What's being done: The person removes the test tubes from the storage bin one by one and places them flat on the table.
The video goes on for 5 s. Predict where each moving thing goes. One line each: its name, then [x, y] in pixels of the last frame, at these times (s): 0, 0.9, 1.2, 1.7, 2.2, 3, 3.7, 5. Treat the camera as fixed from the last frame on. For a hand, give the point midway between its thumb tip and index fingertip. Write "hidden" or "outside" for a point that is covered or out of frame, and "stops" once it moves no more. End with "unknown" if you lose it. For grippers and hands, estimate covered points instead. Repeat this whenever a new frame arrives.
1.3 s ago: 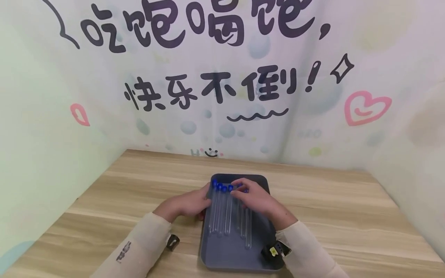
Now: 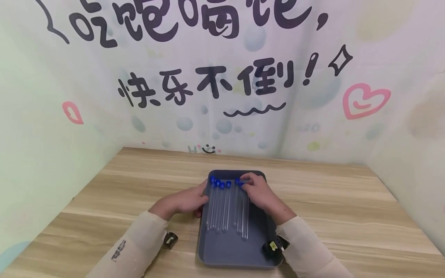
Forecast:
clear test tube with blue cap: [245, 212] [240, 212] [240, 210] [240, 211] [241, 210] [250, 200] [269, 198] [279, 206]
right hand: [242, 182] [241, 183] [239, 186] [237, 188] [238, 186] [248, 176] [267, 175] [274, 186]

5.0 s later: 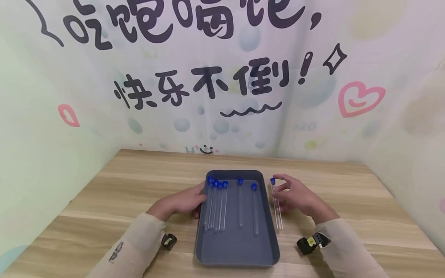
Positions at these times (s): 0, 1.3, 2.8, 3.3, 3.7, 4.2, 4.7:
right hand: [271, 185] [270, 191] [271, 191] [270, 182] [260, 180] [243, 184] [234, 180]

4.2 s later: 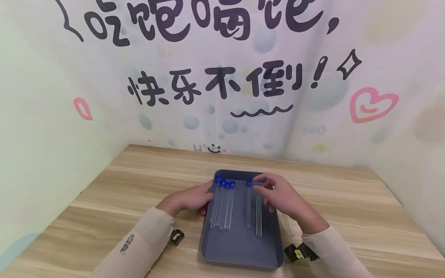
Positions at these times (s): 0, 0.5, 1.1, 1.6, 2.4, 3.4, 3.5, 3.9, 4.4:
right hand: [253, 184] [244, 180] [232, 182] [233, 185] [232, 186] [231, 188] stops

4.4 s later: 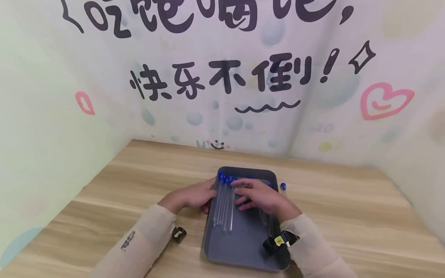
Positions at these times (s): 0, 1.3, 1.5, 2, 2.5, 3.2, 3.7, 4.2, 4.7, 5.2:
clear test tube with blue cap: [232, 205] [239, 194] [246, 187] [278, 193] [291, 196] [298, 201] [296, 205] [295, 210] stops
right hand: [233, 187] [237, 180] [244, 173] [273, 177] [287, 179] [293, 187] [290, 193] [288, 198] [289, 197] [287, 182]

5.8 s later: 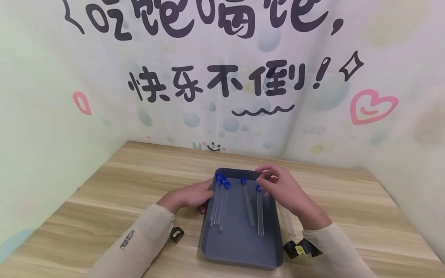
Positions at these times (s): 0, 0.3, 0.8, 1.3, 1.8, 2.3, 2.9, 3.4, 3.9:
right hand: [256, 176] [243, 176] [232, 181] [229, 187] [229, 191] [228, 193] [228, 194] [226, 196] [223, 198]

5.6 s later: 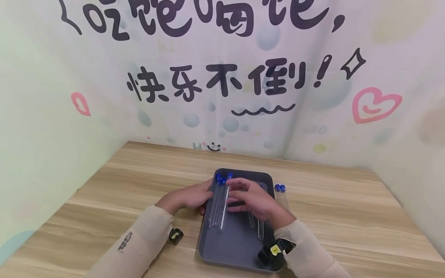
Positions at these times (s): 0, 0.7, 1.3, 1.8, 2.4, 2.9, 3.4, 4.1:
clear test tube with blue cap: [225, 202] [230, 199] [233, 196] [239, 190] [265, 189] [277, 193] [284, 197] [294, 202]
right hand: [227, 188] [229, 187] [231, 183] [238, 177] [262, 177] [273, 183] [279, 185] [289, 189]

